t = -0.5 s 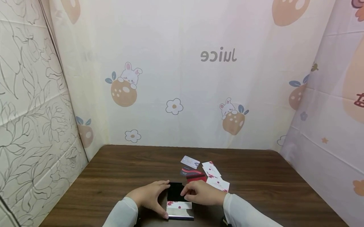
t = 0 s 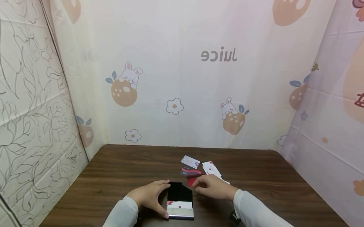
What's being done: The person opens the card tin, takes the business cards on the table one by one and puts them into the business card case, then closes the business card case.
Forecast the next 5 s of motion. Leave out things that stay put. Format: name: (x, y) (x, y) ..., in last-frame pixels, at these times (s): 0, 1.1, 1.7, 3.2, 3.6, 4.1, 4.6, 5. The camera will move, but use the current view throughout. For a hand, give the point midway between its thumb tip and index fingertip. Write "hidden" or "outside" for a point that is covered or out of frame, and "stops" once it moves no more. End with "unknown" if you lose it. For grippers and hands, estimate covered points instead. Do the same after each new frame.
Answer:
white business card with red flowers: (225, 182) (217, 184) (218, 184) (218, 184) (218, 184) (217, 183) (216, 183) (214, 179)
right hand: (200, 190) (221, 178) (224, 182) (223, 183) (222, 181) (223, 180) (222, 178) (219, 174)

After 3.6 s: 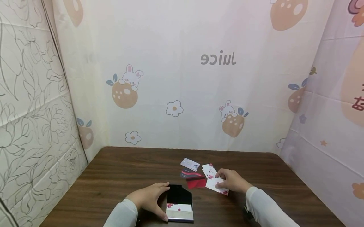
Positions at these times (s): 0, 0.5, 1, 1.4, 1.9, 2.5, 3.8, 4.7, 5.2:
white business card with red flowers: (217, 185) (217, 185) (216, 184) (213, 180) (205, 180) (197, 183) (181, 197) (180, 201) (180, 203)
right hand: (222, 184) (222, 183) (221, 180) (219, 176) (211, 177) (202, 178) (187, 191) (186, 196) (185, 199)

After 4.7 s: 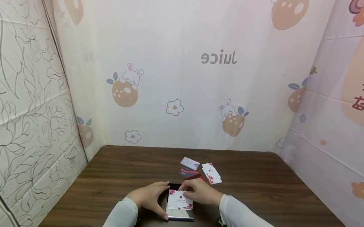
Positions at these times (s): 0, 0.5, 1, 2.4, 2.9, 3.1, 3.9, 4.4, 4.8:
white business card with red flowers: (180, 200) (180, 201) (179, 202) (179, 207) stops
right hand: (186, 194) (185, 198) (185, 200) (185, 206) (185, 207) (185, 206) (188, 201) (193, 192) (196, 186)

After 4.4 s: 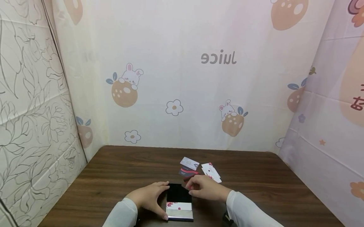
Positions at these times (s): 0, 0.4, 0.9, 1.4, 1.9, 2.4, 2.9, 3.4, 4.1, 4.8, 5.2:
red card with black stripe: (188, 180) (188, 180) (188, 180) (194, 181) (194, 180) (194, 180) stops
right hand: (193, 192) (196, 186) (197, 182) (198, 182) (198, 181) (199, 181) (199, 181) (200, 179) (202, 177) stops

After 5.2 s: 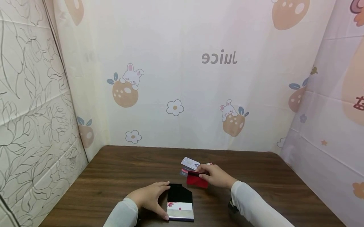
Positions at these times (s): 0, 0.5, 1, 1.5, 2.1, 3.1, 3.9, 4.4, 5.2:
red card with black stripe: (197, 180) (194, 181) (187, 184) (182, 189) (181, 196) (181, 202) (180, 204) stops
right hand: (203, 176) (200, 177) (193, 180) (188, 185) (185, 193) (186, 199) (185, 203) (185, 205) (185, 206)

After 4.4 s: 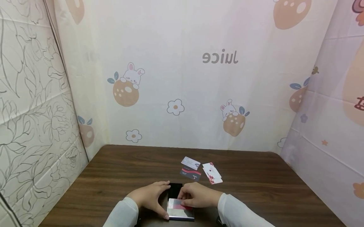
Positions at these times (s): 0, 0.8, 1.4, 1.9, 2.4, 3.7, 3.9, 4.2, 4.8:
right hand: (185, 204) (185, 205) (187, 207) (188, 202) (193, 192) (215, 171) (217, 172) (218, 173) (219, 176)

